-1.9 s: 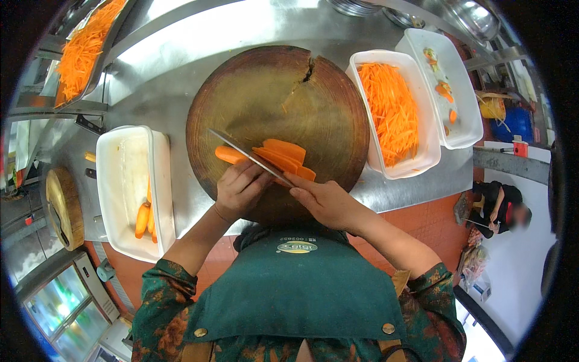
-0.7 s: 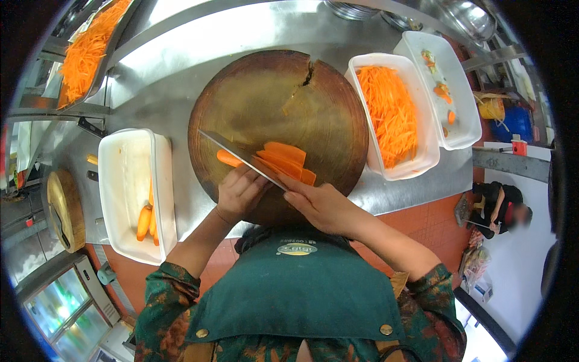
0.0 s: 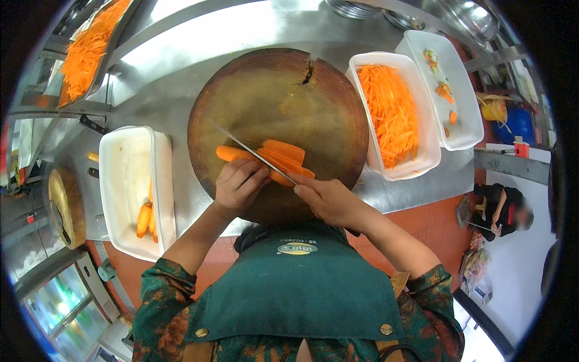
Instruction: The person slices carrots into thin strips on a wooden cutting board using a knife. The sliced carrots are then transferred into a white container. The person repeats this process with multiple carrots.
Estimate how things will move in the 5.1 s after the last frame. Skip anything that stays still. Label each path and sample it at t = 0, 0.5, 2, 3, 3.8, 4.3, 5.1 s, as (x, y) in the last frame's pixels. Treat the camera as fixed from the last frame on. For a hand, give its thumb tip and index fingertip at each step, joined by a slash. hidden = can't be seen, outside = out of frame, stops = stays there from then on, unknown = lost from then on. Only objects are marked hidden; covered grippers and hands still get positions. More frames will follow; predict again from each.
steel cleaver with black handle: (261, 158) (269, 176) (257, 163) (245, 157) (257, 162) (261, 171) (243, 161)
right hand: (297, 189)/(293, 176) (318, 217)/(308, 193) (292, 195)/(290, 182) (285, 194)/(280, 173) (292, 197)/(292, 182) (304, 213)/(297, 190) (280, 200)/(279, 178)

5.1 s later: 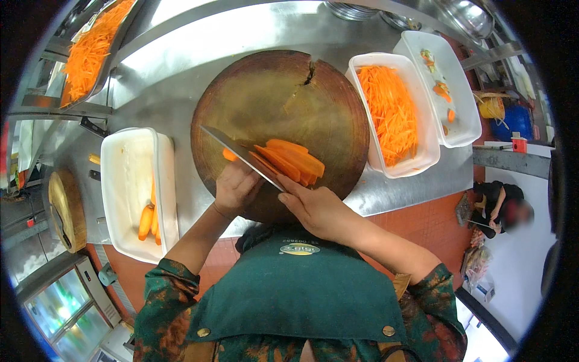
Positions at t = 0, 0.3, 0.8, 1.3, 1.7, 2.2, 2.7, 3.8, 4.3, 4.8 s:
steel cleaver with black handle: (248, 160) (249, 157) (273, 161) (267, 171) (245, 155) (267, 158) (263, 167) (258, 167) (235, 148) (252, 162)
right hand: (285, 198)/(283, 177) (282, 195)/(283, 174) (307, 199)/(304, 184) (309, 211)/(301, 187) (281, 187)/(277, 169) (298, 192)/(295, 179) (301, 205)/(296, 185) (299, 204)/(294, 183) (271, 180)/(267, 166) (290, 200)/(288, 182)

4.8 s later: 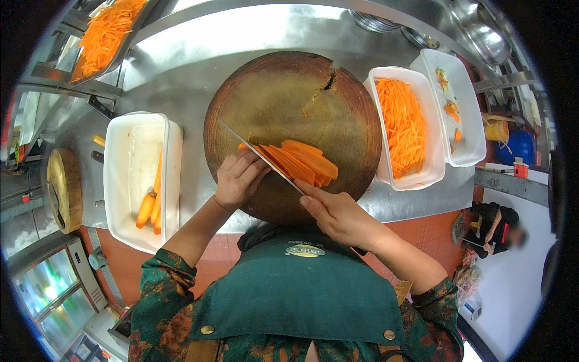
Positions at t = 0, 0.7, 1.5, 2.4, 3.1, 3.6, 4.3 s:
steel cleaver with black handle: (266, 160) (257, 154) (252, 150) (252, 152) (245, 143) (256, 147) (258, 147)
right hand: (302, 201)/(299, 184) (296, 193)/(293, 179) (291, 188)/(284, 174) (291, 189)/(287, 178) (275, 175)/(271, 167) (294, 184)/(289, 178) (296, 184)/(292, 187)

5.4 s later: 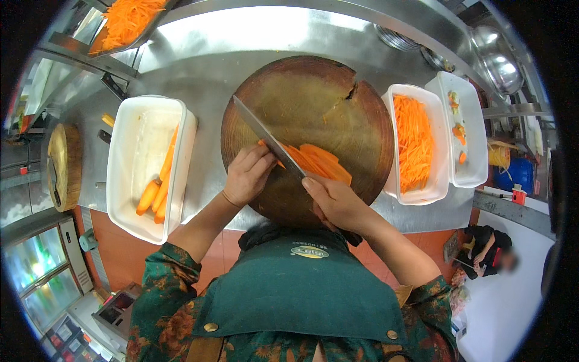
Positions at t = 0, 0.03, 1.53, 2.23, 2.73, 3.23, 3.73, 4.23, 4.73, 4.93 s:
steel cleaver with black handle: (272, 141) (270, 140) (269, 135) (267, 132) (259, 135) (265, 130) (258, 125) (348, 128) (393, 173) (398, 177)
peeled carrot piece: (271, 154) (271, 154) (269, 152) (268, 151) (267, 153) (267, 150) (266, 147) (252, 142) (401, 89) (455, 127)
left hand: (272, 164)/(274, 154) (272, 164)/(273, 154) (264, 162)/(270, 152) (263, 158)/(269, 151) (263, 158)/(266, 152) (263, 157)/(267, 151) (261, 157)/(267, 149) (258, 154)/(264, 149) (432, 108)/(429, 95) (464, 109)/(465, 90)
right hand: (305, 180)/(300, 193) (303, 179)/(298, 192) (302, 173)/(304, 193) (297, 167)/(299, 188) (283, 165)/(287, 181) (298, 169)/(301, 190) (284, 157)/(288, 177) (379, 161)/(361, 190) (407, 209)/(386, 215) (409, 212)/(388, 223)

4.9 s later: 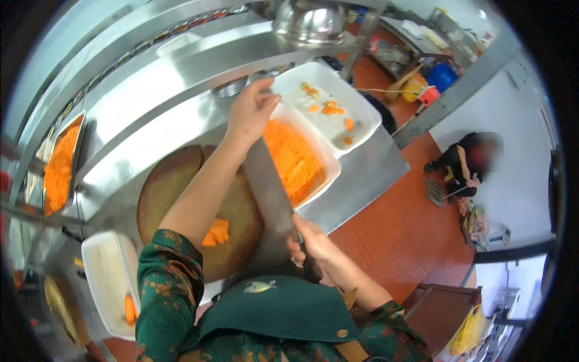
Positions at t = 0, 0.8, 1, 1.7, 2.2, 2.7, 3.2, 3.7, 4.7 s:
steel cleaver with black handle: (270, 195) (213, 221) (209, 223) (197, 178) stops
single oblong carrot slice: hidden (226, 198) (215, 195) (182, 213) (225, 219) (230, 222) (223, 222) hidden hidden
left hand: (274, 98)/(268, 83) (216, 213)/(218, 196) (203, 208)/(205, 190) (180, 224)/(175, 216) (191, 246)/(185, 220) (200, 243)/(194, 222) (198, 244)/(192, 227) (198, 248)/(191, 226) (206, 246)/(197, 222)
right hand: (294, 213)/(287, 235) (249, 234)/(231, 211) (243, 235)/(226, 212) (218, 197)/(211, 182) (222, 217)/(223, 216) (230, 222)/(233, 211) (224, 220)/(223, 213) (206, 231)/(200, 224) (226, 231)/(228, 227)

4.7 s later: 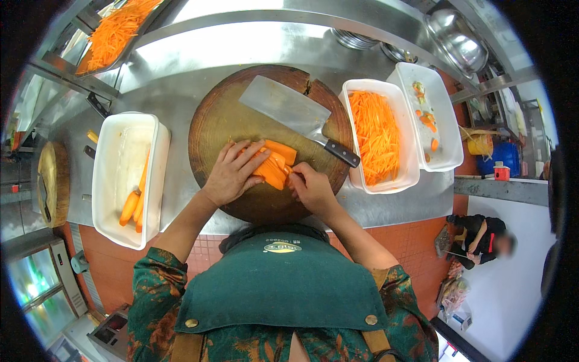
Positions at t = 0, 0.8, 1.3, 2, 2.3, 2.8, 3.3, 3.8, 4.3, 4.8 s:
left hand: (261, 179)/(267, 150) (263, 183)/(270, 154) (265, 182)/(274, 153) (268, 183)/(272, 153) (268, 184)/(271, 153) (267, 184)/(271, 153) (265, 185)/(270, 154) (268, 182)/(265, 148) (269, 182)/(263, 146) (275, 187)/(275, 152)
right hand: (291, 175)/(293, 170) (288, 160)/(291, 155) (286, 159)/(288, 155) (294, 163)/(296, 165) (284, 157)/(286, 158) (281, 158)/(284, 158) (273, 184)/(278, 184) (278, 165)/(277, 146) (317, 154)/(322, 133) (326, 152)/(325, 129)

